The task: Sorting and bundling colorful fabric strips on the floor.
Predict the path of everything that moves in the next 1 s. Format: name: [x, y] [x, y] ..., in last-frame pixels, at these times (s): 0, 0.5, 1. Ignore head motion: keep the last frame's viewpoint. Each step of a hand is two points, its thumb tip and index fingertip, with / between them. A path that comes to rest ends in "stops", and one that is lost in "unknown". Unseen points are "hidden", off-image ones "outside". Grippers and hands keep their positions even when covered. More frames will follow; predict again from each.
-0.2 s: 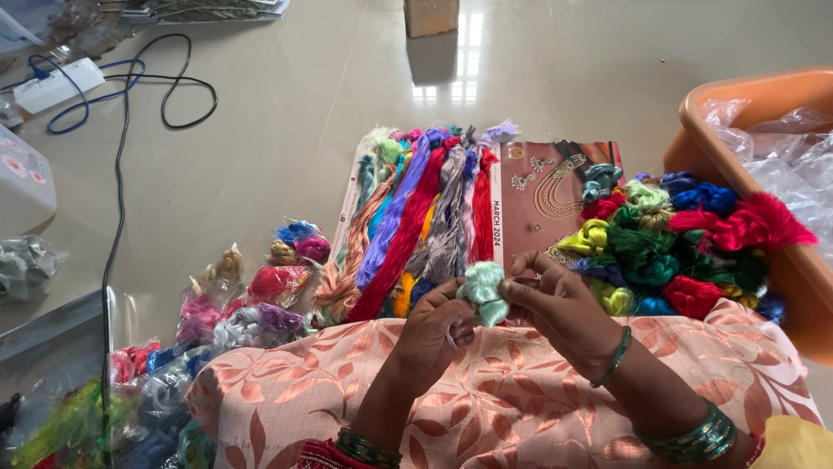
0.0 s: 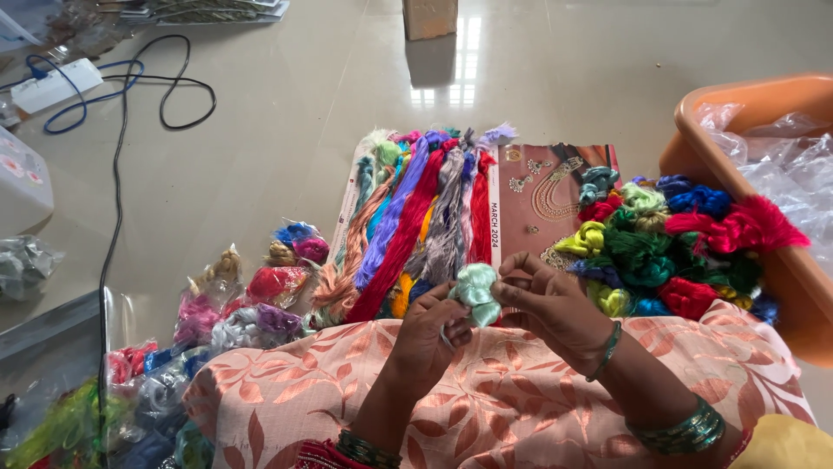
mint green thread bundle: [476, 293] [472, 309] [546, 225]
left hand: [462, 307]/[464, 295] [474, 317]/[478, 306] [459, 303]/[450, 288]
right hand: [503, 285]/[502, 278] [490, 302]/[476, 280] [543, 237]/[542, 228]

